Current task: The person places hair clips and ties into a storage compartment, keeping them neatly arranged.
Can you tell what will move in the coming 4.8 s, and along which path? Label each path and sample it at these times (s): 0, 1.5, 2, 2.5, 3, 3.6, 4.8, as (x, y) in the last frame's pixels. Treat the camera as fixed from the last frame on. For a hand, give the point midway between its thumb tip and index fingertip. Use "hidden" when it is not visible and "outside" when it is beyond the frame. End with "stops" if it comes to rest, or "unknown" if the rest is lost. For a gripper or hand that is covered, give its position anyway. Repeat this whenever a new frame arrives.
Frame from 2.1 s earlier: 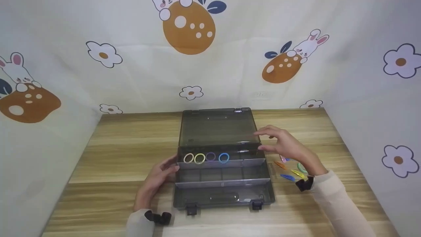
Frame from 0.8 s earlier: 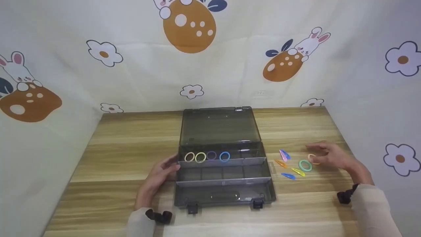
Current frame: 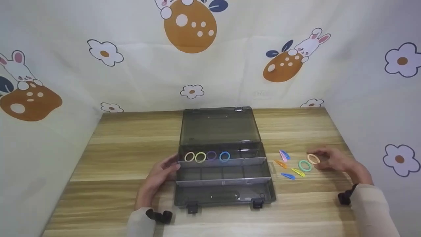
peach hair tie: (314, 159) (316, 163) (315, 162) (312, 158) (309, 156) (299, 150) (253, 145)
right hand: (309, 162) (307, 155) (310, 165) (309, 163) (307, 160) (295, 150) (249, 145)

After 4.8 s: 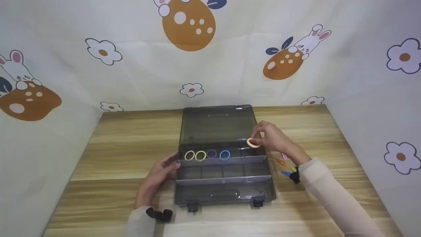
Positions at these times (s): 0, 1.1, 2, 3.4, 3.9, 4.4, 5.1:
peach hair tie: (253, 143) (239, 153) stops
right hand: (249, 143) (235, 152) (244, 146) (296, 161) (298, 168) (298, 168) (297, 164)

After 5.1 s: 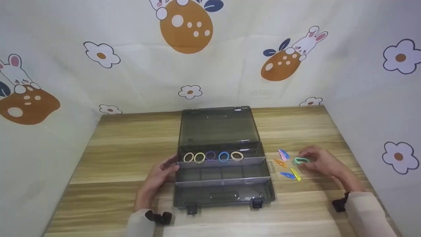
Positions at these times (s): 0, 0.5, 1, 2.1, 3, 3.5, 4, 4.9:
green hair tie: (302, 161) (292, 152) (278, 152) (253, 150) (250, 153) stops
right hand: (296, 164) (289, 156) (273, 156) (248, 153) (247, 152) (260, 141) (280, 140) (282, 151)

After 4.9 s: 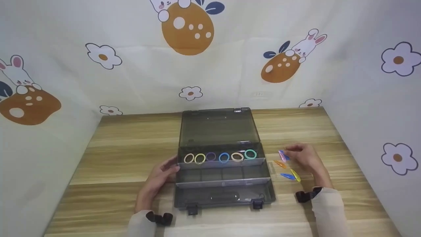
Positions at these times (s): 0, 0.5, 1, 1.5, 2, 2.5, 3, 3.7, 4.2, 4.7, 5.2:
blue hair clip: (285, 155) (284, 154) (283, 153) (283, 152) (283, 151) (284, 149) (271, 138) (244, 140) (221, 145) (200, 154) (187, 164)
right hand: (282, 152) (283, 154) (282, 157) (283, 156) (283, 156) (284, 154) (272, 143) (245, 144) (222, 149) (200, 156) (189, 166)

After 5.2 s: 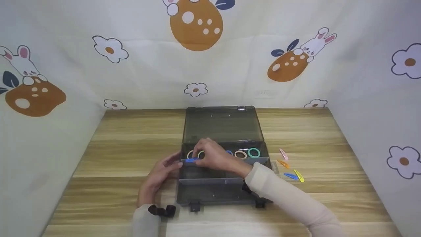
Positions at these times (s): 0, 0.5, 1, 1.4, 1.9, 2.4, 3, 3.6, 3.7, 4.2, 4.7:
blue hair clip: (191, 161) (188, 168) (187, 170) (188, 173) (192, 173) stops
right hand: (193, 162) (189, 169) (188, 172) (188, 173) (196, 159) (225, 142) (267, 133) (284, 140) (285, 142) (283, 152) (281, 156)

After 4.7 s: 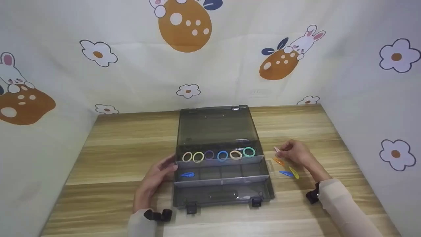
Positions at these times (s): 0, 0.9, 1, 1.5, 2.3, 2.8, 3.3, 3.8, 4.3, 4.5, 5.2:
pink hair clip: (278, 151) (277, 150) (277, 149) (275, 146) (257, 138) (238, 140) (219, 147) (203, 158) (199, 164) (197, 166) (198, 172)
right hand: (276, 154) (277, 155) (277, 155) (275, 151) (260, 143) (239, 144) (220, 150) (205, 160) (200, 166) (200, 167) (200, 173)

